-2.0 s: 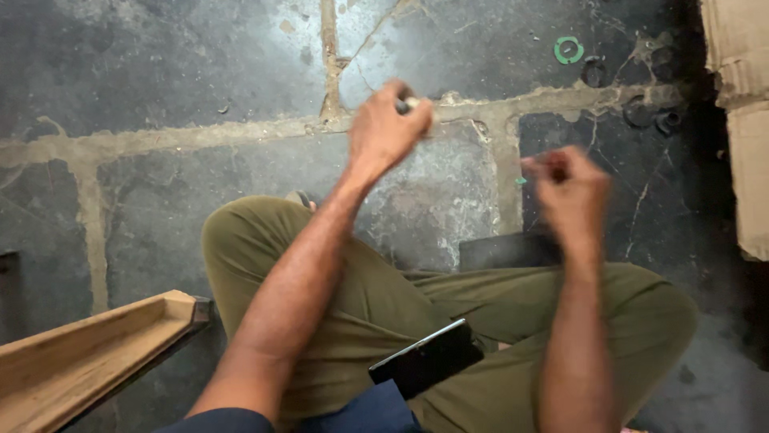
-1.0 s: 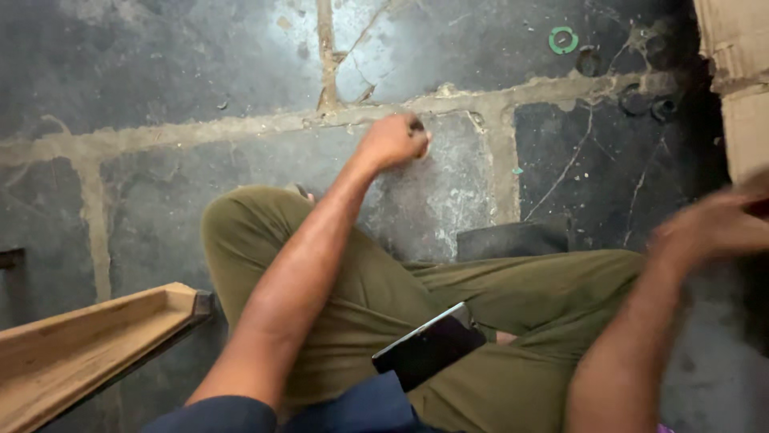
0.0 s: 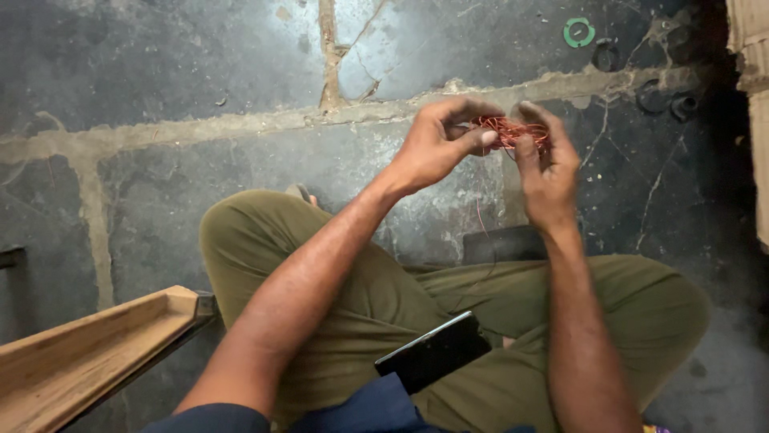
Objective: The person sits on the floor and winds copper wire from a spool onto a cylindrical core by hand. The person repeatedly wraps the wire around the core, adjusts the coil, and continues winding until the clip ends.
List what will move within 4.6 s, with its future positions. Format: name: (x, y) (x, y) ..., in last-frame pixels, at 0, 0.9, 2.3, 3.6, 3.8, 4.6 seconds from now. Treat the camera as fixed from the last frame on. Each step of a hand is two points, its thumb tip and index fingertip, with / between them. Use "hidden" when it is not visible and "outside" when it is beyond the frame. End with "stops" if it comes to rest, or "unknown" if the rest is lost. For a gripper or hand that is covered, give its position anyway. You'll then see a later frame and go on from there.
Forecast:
bundle of coiled copper wire: (507, 132) (503, 154) (473, 133) (467, 121) (466, 132) (474, 164)
left hand: (489, 132)/(496, 109) (481, 157)/(481, 147) (463, 143)/(451, 135) (463, 108)/(451, 120) (466, 107)/(451, 119) (473, 137)/(461, 144)
right hand: (517, 139)/(525, 105) (492, 167)/(503, 133) (496, 184)/(493, 181) (473, 183)/(470, 181) (477, 186)/(474, 180) (495, 164)/(496, 164)

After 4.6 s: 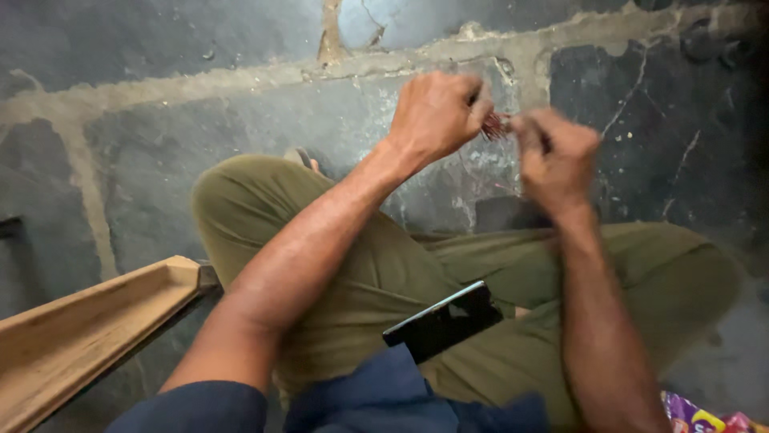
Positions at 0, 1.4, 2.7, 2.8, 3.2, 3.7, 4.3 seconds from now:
white spool of copper wire: (431, 163) (431, 163) (431, 163) (431, 163) (479, 157) (547, 148) (506, 156)
bundle of coiled copper wire: (490, 123) (482, 111) (479, 96) (479, 100) (497, 135) (489, 136) (476, 107)
left hand: (490, 91)/(475, 100) (474, 73)/(463, 92) (468, 59)/(463, 86) (464, 65)/(454, 84) (494, 98)/(478, 120) (486, 104)/(469, 113) (471, 76)/(456, 89)
right hand: (513, 122)/(515, 122) (484, 138)/(486, 136) (468, 143)/(456, 144) (468, 147)/(461, 146) (513, 116)/(511, 118) (515, 124)/(522, 125) (490, 138)/(494, 135)

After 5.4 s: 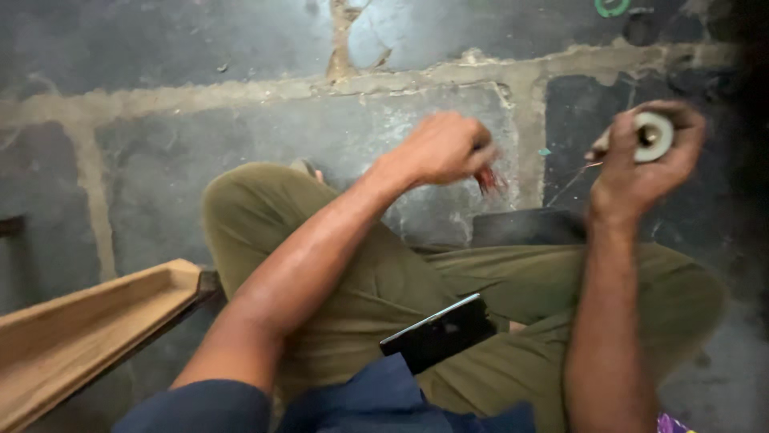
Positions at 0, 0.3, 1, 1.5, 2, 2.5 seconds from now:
white spool of copper wire: (648, 136) (573, 126) (591, 132) (494, 156) (578, 142) (479, 173)
bundle of coiled copper wire: (485, 176) (503, 124) (503, 179) (464, 46) (495, 165) (460, 63)
left hand: (498, 150)/(476, 157) (490, 96)/(482, 142) (517, 154)/(494, 164) (465, 66)/(452, 33) (496, 163)/(496, 146) (431, 28)/(440, 60)
right hand: (618, 114)/(644, 117) (555, 101)/(568, 105) (563, 132)/(608, 105) (471, 157)/(487, 123) (582, 158)/(578, 134) (465, 173)/(474, 153)

